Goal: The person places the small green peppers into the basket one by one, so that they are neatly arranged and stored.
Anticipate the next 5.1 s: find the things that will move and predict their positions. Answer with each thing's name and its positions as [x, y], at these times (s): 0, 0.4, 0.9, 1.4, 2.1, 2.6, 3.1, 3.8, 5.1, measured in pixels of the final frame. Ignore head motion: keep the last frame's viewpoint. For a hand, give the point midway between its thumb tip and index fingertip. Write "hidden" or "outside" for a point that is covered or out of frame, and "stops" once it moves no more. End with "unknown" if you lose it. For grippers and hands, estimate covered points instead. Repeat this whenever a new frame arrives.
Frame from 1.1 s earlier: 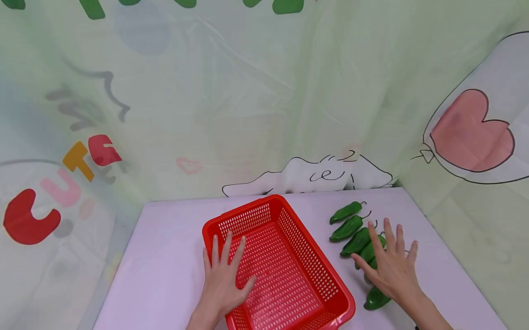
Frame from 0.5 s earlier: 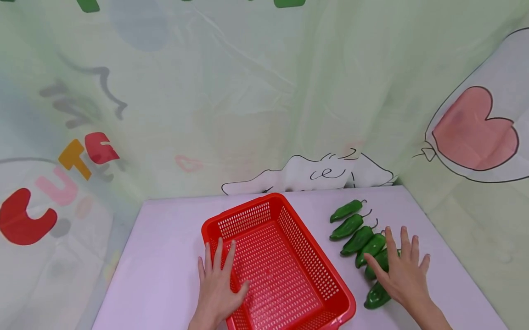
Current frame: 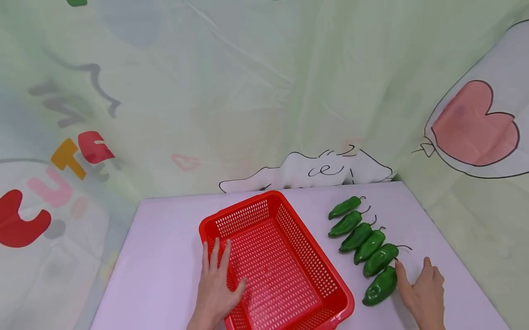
green pepper: [380, 287] [380, 287] [380, 287] [380, 287] [380, 287] [379, 285] [380, 283] [386, 280] [359, 247]
left hand: [251, 258] [250, 258] [249, 262] [246, 267] [244, 268] stops
right hand: [427, 261] [428, 272] [418, 275] [411, 273] [408, 272] [407, 273] [408, 272] [416, 269] [384, 230]

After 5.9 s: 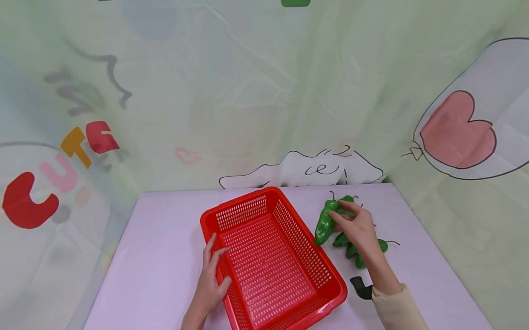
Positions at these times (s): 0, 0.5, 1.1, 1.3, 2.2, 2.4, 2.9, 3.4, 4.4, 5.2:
green pepper: [326, 222] [301, 211] [272, 214] [265, 218] [250, 229] [248, 231] [247, 232] [246, 231] [243, 227] [244, 225]
right hand: [346, 207] [319, 195] [290, 199] [284, 203] [272, 216] [271, 218] [273, 221] [270, 220] [269, 217] [293, 200]

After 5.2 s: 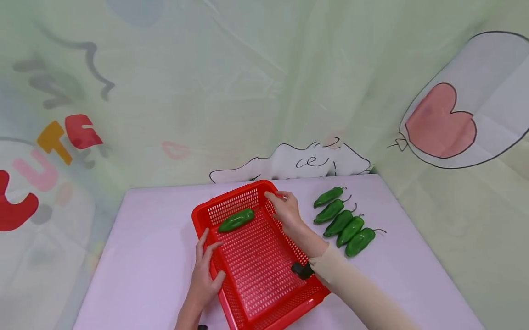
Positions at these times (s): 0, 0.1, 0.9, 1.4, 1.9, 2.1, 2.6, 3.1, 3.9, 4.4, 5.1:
green pepper: [360, 242] [360, 242] [360, 242] [360, 242] [360, 242] [360, 241] [360, 240] [360, 240] [359, 241] [359, 239] [352, 231]
right hand: [285, 193] [295, 191] [363, 204] [380, 222] [381, 231] [382, 233] [382, 234] [383, 234] [379, 233] [380, 233] [374, 225]

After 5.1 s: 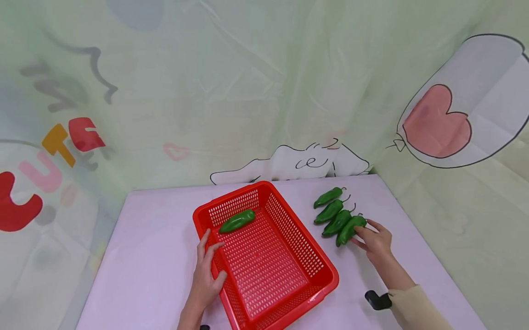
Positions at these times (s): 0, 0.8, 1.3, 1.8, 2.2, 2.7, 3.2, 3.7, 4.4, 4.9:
green pepper: [351, 229] [326, 216] [312, 214] [289, 215] [271, 219] [259, 225] [254, 232] [250, 232] stops
right hand: [373, 224] [347, 210] [334, 206] [312, 205] [291, 208] [279, 216] [275, 221] stops

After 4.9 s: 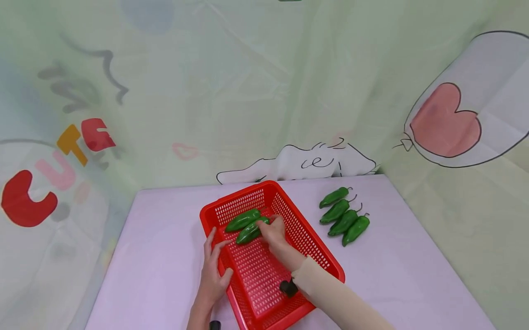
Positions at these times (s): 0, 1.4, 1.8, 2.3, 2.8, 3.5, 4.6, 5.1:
right hand: [278, 218] [342, 198] [359, 209] [374, 215] [382, 219] [375, 222] [379, 220] [378, 217]

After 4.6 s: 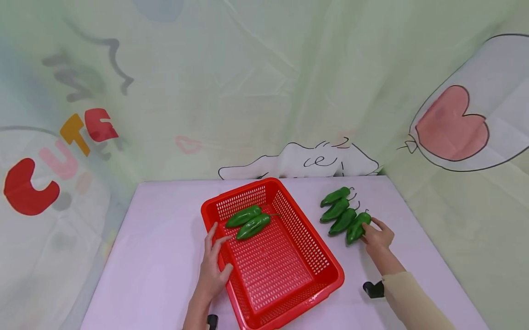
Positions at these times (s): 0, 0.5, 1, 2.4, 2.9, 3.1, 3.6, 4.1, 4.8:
green pepper: [358, 227] [356, 223] [348, 218] [306, 213] [281, 218] [270, 220] [269, 224] [270, 228] [262, 232]
right hand: [380, 222] [379, 218] [371, 212] [330, 205] [304, 209] [293, 212] [291, 218] [294, 222] [287, 227]

